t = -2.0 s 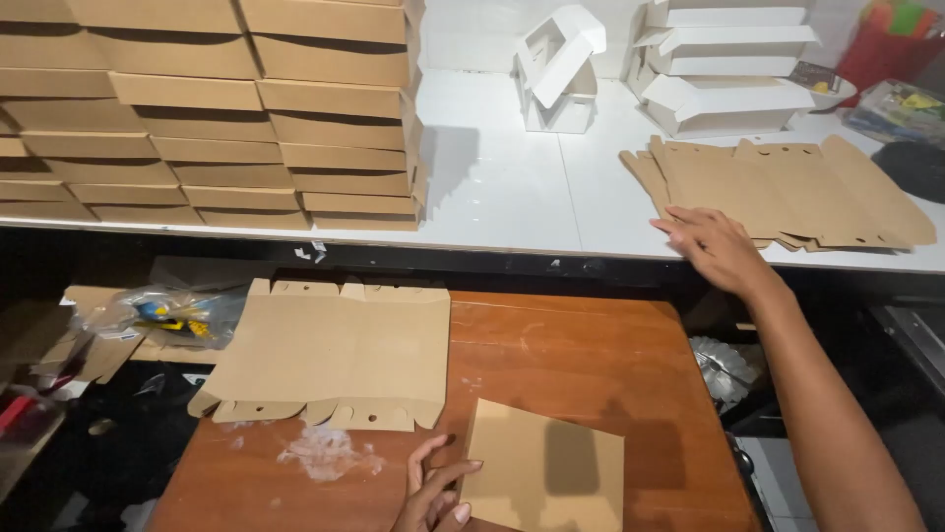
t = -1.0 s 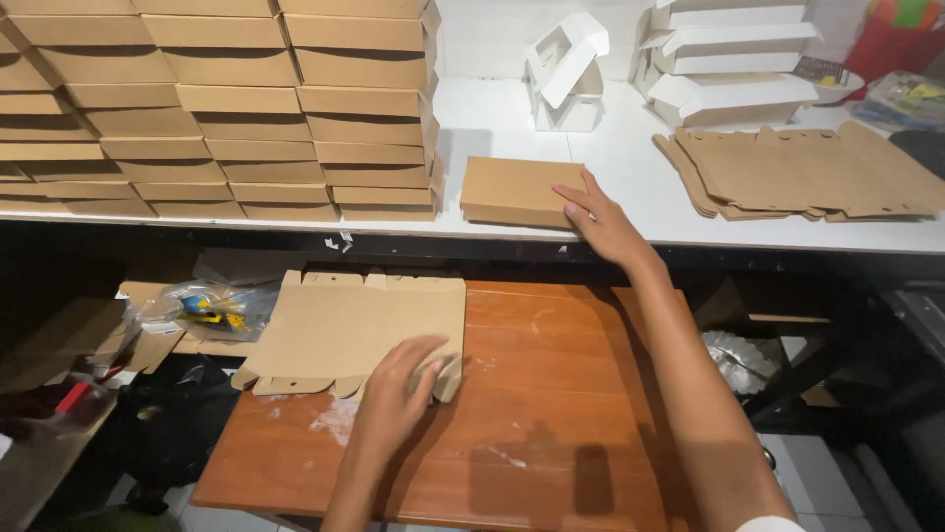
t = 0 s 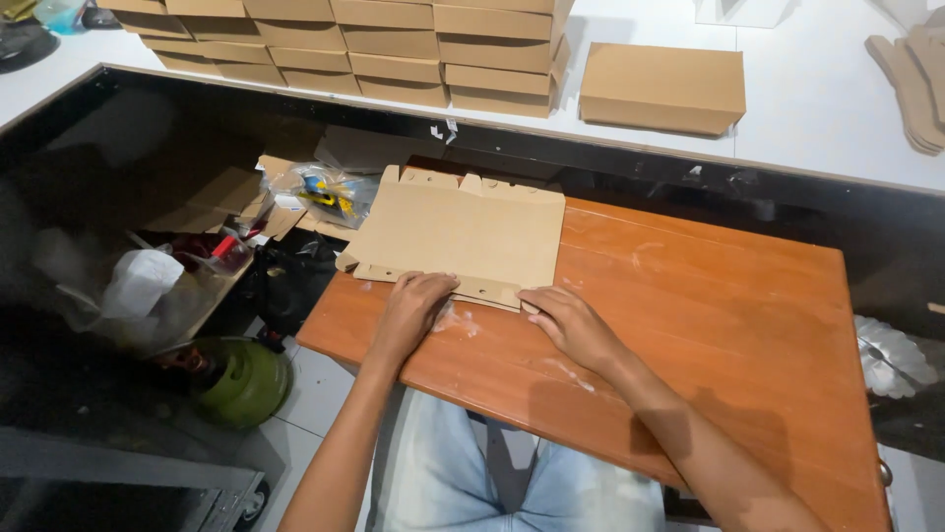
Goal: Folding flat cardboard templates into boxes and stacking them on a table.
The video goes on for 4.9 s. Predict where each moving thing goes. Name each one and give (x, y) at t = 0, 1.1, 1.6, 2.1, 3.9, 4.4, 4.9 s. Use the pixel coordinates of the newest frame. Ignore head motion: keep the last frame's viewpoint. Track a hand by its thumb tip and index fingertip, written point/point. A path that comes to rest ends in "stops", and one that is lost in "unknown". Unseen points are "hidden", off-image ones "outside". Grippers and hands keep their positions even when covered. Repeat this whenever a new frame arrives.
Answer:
brown cardboard box template: (458, 239) (436, 247) (446, 242) (460, 241) hidden (694, 283) (778, 310)
brown cardboard box template: hidden hidden (473, 309) (473, 309) (494, 270) (485, 255) (486, 256)
left hand: (447, 297)/(458, 288) (456, 309)/(457, 299) (451, 291)/(457, 291) (457, 298)/(462, 291) (553, 419)/(561, 363) (516, 378)/(525, 320) (579, 374)/(588, 334)
right hand: (531, 319)/(517, 297) (530, 321)/(522, 305) (537, 294)/(539, 307) (543, 282)/(544, 299) unknown

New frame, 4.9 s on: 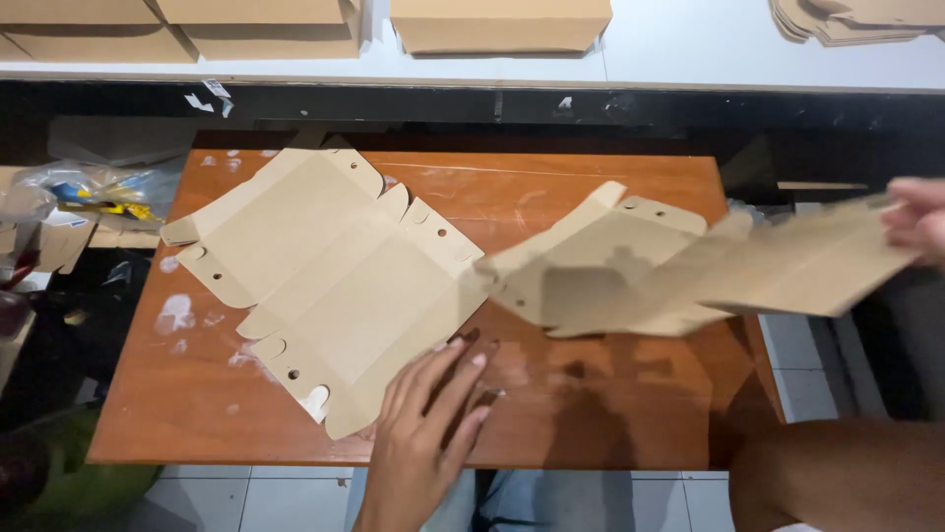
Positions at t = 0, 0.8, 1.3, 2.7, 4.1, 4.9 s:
brown cardboard box template: (687, 269) (584, 331) (579, 327) (556, 322) (558, 330) (576, 331)
brown cardboard box template: (332, 281) (332, 281) (328, 280) (292, 276) stops
left hand: (484, 411)/(484, 359) (514, 418)/(518, 422) (463, 385)/(465, 324) (509, 378)/(513, 320) (520, 413)/(524, 356) (498, 402)/(534, 371)
right hand: (892, 252)/(860, 213) (622, 441)/(595, 420) (575, 466)/(554, 416) (561, 323)/(556, 326) (584, 275)/(593, 224) (583, 259)/(556, 239)

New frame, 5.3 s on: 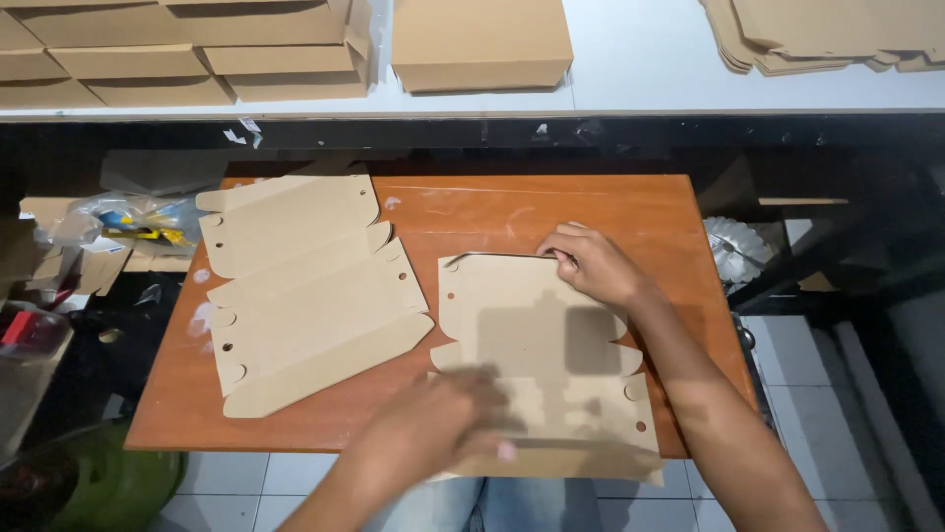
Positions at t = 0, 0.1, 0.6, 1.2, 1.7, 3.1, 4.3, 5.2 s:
brown cardboard box template: (542, 362) (539, 371) (534, 369) (531, 342) (534, 331) (524, 323) (512, 333) (525, 340)
left hand: (506, 438)/(505, 393) (505, 339)/(510, 302) (493, 275)/(499, 258) (469, 273)/(471, 250) (462, 295)/(485, 251) (505, 348)/(503, 270) (418, 249)/(472, 201) (431, 420)/(433, 394)
right hand: (565, 261)/(542, 261) (552, 267)/(536, 265) (534, 275)/(532, 273) (549, 255)/(552, 243) (561, 281)/(559, 282) (485, 328)/(495, 276) (536, 469)/(525, 428) (552, 468)/(555, 451)

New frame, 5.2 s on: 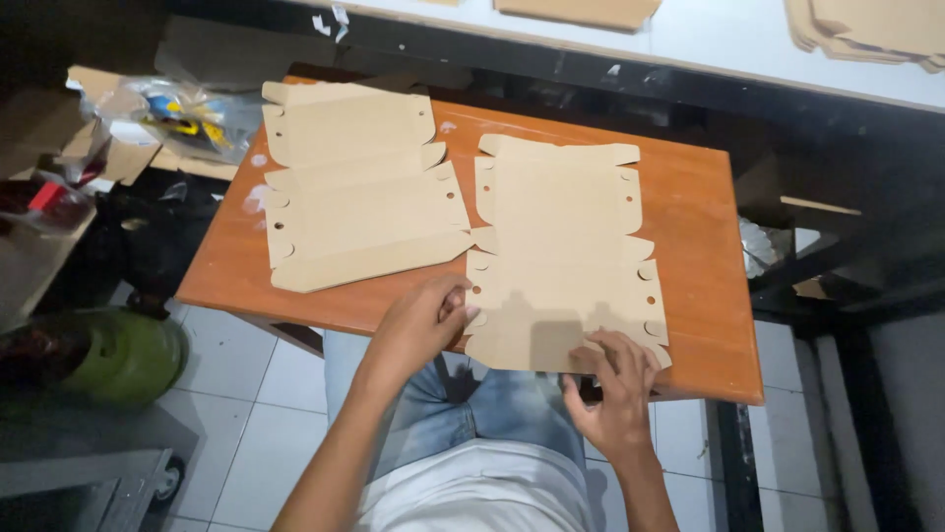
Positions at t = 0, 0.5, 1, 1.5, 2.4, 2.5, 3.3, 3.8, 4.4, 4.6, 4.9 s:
brown cardboard box template: (564, 254) (556, 243) (567, 236) (563, 234) (563, 234) (563, 236) (551, 239) (550, 239) (543, 242) stops
left hand: (469, 309)/(472, 290) (490, 348)/(494, 325) (488, 341)/(522, 336) (495, 340)/(520, 333) (507, 356)/(485, 294) (500, 343)/(481, 289) (504, 339)/(519, 323) (523, 345)/(518, 319) (477, 297)/(469, 262) (503, 293)/(490, 243) (507, 287)/(500, 250)
right hand: (565, 376)/(572, 360) (510, 363)/(516, 341) (622, 366)/(663, 340) (593, 357)/(593, 343) (524, 357)/(505, 345) (519, 355)/(505, 348) (512, 325)/(498, 284) (506, 306)/(491, 263) (509, 298)/(504, 259) (508, 307)/(503, 267) (530, 276)/(520, 260)

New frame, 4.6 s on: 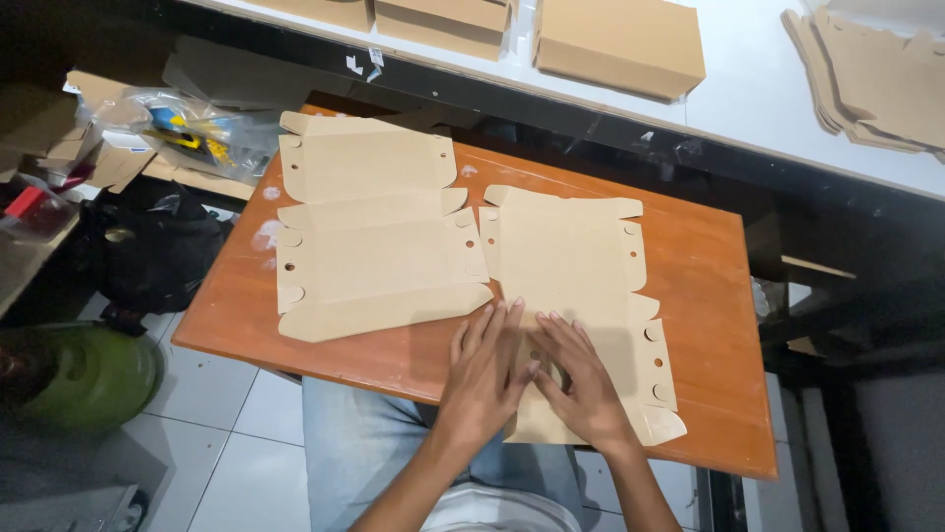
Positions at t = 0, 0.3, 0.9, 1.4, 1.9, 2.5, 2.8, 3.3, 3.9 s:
brown cardboard box template: (573, 310) (573, 310) (578, 311) (595, 355) (598, 367) (604, 364) stops
left hand: (533, 360)/(521, 305) (535, 351)/(529, 310) (531, 353)/(534, 320) (539, 351)/(516, 301) (554, 352)/(546, 309) (547, 353)/(545, 310) (566, 360)/(542, 314) (564, 356)/(539, 315) (562, 354)/(545, 309)
right hand: (533, 369)/(530, 327) (560, 341)/(547, 321) (521, 311)/(513, 276) (539, 375)/(535, 325) (564, 368)/(542, 342) (528, 334)/(517, 290) (525, 303)/(519, 262) (516, 294)/(516, 255) (514, 275)/(521, 236)

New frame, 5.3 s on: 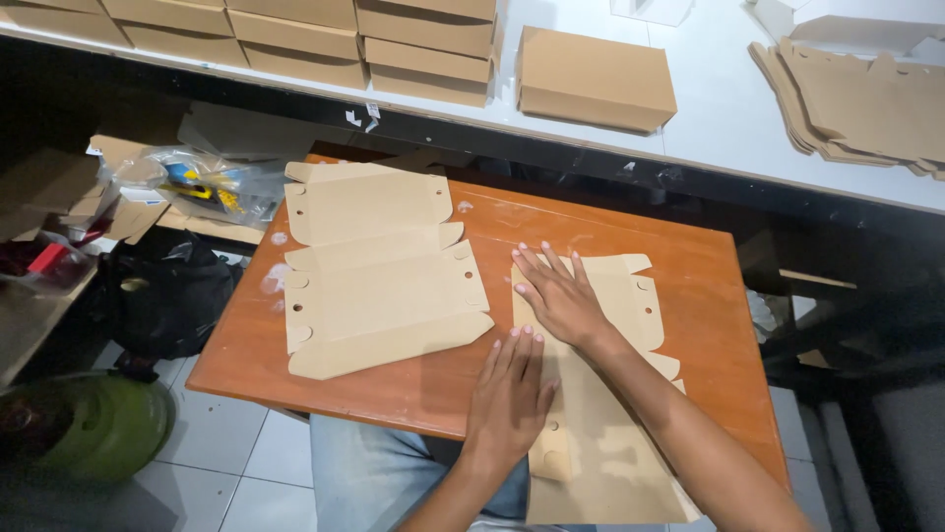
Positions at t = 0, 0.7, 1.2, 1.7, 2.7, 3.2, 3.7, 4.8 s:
left hand: (552, 379)/(539, 338) (599, 345)/(588, 306) (618, 300)/(611, 272) (626, 294)/(616, 268) (621, 283)/(617, 270) (615, 290)/(614, 270) (614, 288)/(612, 270) (644, 356)/(657, 321)
right hand: (514, 284)/(513, 255) (629, 288)/(663, 258) (616, 293)/(620, 269) (666, 284)/(671, 280) (622, 309)/(619, 292) (634, 318)/(626, 291) (645, 382)/(639, 355) (627, 380)/(637, 350)

